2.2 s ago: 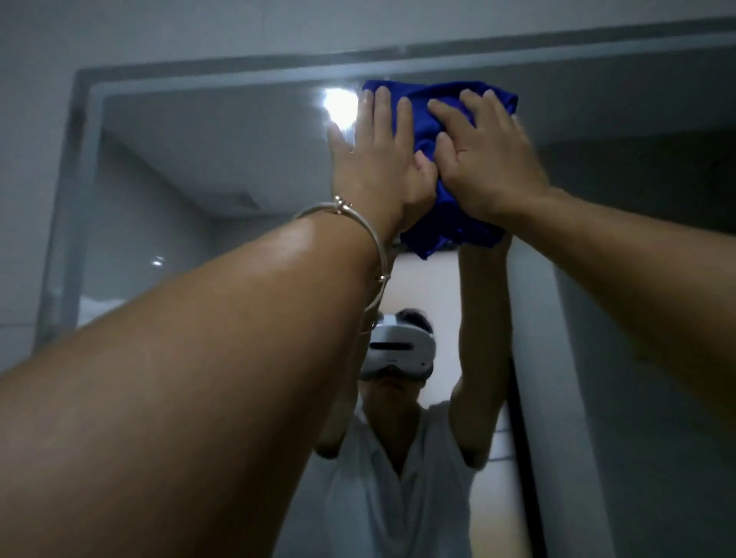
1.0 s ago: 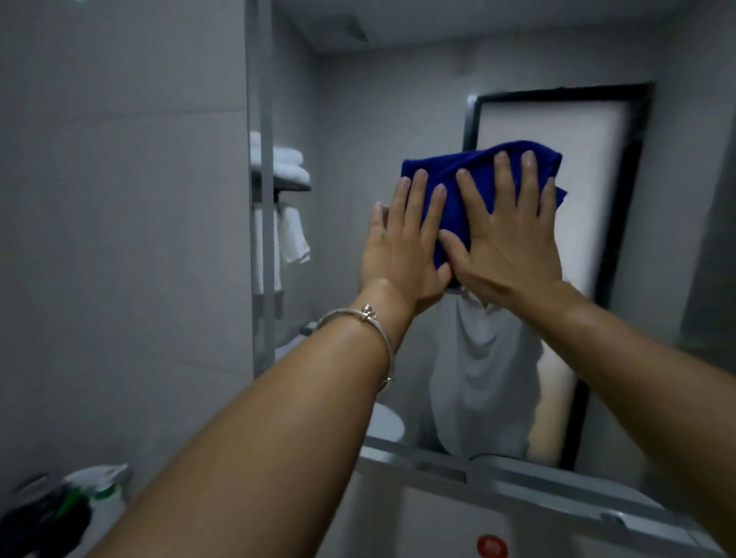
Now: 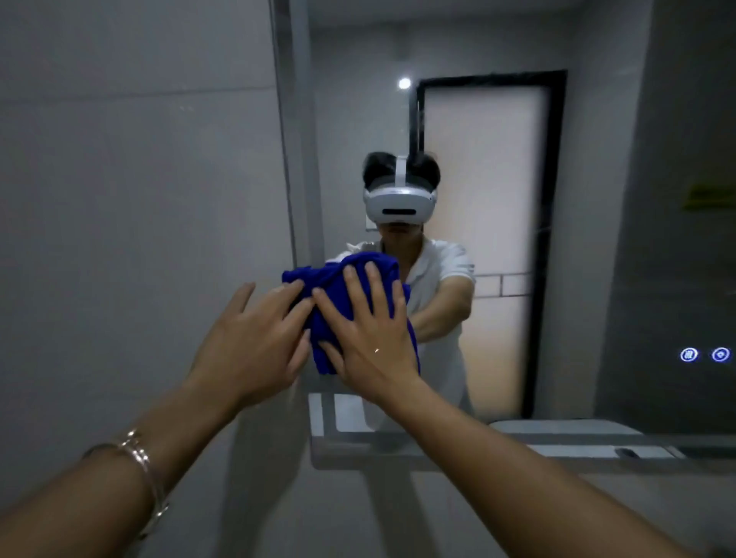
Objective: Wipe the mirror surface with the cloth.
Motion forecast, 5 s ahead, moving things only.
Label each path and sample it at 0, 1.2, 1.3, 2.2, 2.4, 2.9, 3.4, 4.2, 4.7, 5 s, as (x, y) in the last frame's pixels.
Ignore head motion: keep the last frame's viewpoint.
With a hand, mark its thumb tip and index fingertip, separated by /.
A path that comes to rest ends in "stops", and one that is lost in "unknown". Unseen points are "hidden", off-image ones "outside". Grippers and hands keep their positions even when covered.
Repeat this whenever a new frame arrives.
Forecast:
blue cleaning cloth: (354, 308) (333, 420) (325, 403) (378, 414) (439, 225) (510, 410) (571, 442) outside outside (669, 245)
left hand: (304, 338)/(295, 314) (267, 421)/(261, 364) (268, 404)/(266, 341) (341, 456)/(321, 398) (397, 400)/(370, 337) (519, 432)/(479, 378) (607, 441)/(552, 385) outside/(732, 404) outside/(727, 301) (669, 351)/(615, 282)
right hand: (325, 343)/(324, 287) (329, 458)/(316, 436) (337, 435)/(311, 415) (404, 451)/(366, 416) (449, 256)/(430, 209) (499, 451)/(485, 407) (599, 479)/(545, 452) outside outside (620, 261)/(638, 203)

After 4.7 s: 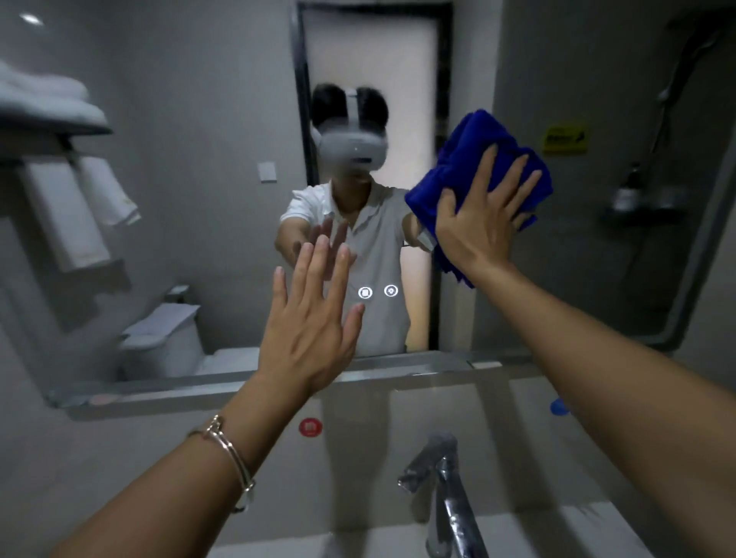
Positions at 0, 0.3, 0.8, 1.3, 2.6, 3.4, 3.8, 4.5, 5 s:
blue cleaning cloth: (477, 190) (318, 195) (381, 183) (639, 192) (364, 356) (590, 339) (647, 246) (295, 180) (40, 243)
left hand: (358, 301)/(339, 245) (260, 293)/(230, 233) (388, 275)/(367, 219) (587, 292)/(573, 239) (320, 429)/(296, 382) (522, 381)/(500, 341) (578, 308)/(564, 260) (236, 280)/(204, 222) outside
right hand: (446, 189)/(494, 147) (266, 211)/(294, 154) (367, 210)/(369, 164) (610, 197)/(637, 156) (358, 378)/(331, 351) (592, 357)/(570, 326) (619, 243)/(655, 209) (252, 195)/(259, 136) outside

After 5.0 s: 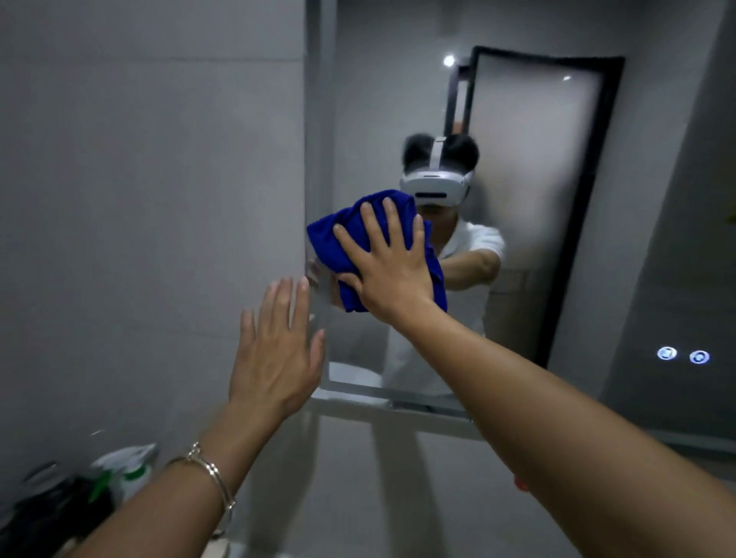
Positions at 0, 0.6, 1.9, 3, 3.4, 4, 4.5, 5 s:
blue cleaning cloth: (374, 251) (348, 366) (434, 245) (540, 164) (665, 66) outside outside outside
left hand: (320, 327)/(297, 281) (292, 383)/(278, 346) (399, 250)/(393, 205) (520, 177)/(501, 128) (628, 112)/(606, 48) outside outside outside
right hand: (340, 267)/(340, 217) (325, 399)/(307, 361) (400, 266)/(396, 225) (510, 173)/(506, 130) (632, 63)/outside outside outside outside

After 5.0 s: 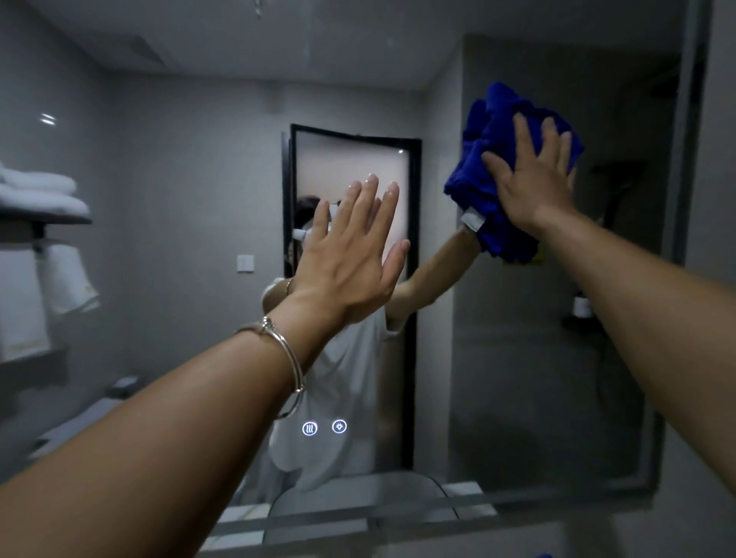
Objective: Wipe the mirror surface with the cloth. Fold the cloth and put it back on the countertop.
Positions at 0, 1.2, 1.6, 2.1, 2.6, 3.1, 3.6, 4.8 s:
blue cleaning cloth: (509, 173) (393, 348) (305, 396) (31, 496) hidden hidden hidden hidden
left hand: (400, 239)/(385, 184) (393, 269)/(395, 271) (291, 304)/(312, 283) outside unknown
right hand: (489, 150)/(522, 113) (387, 325)/(411, 258) (337, 323)/(337, 341) (57, 390)/(105, 382) unknown

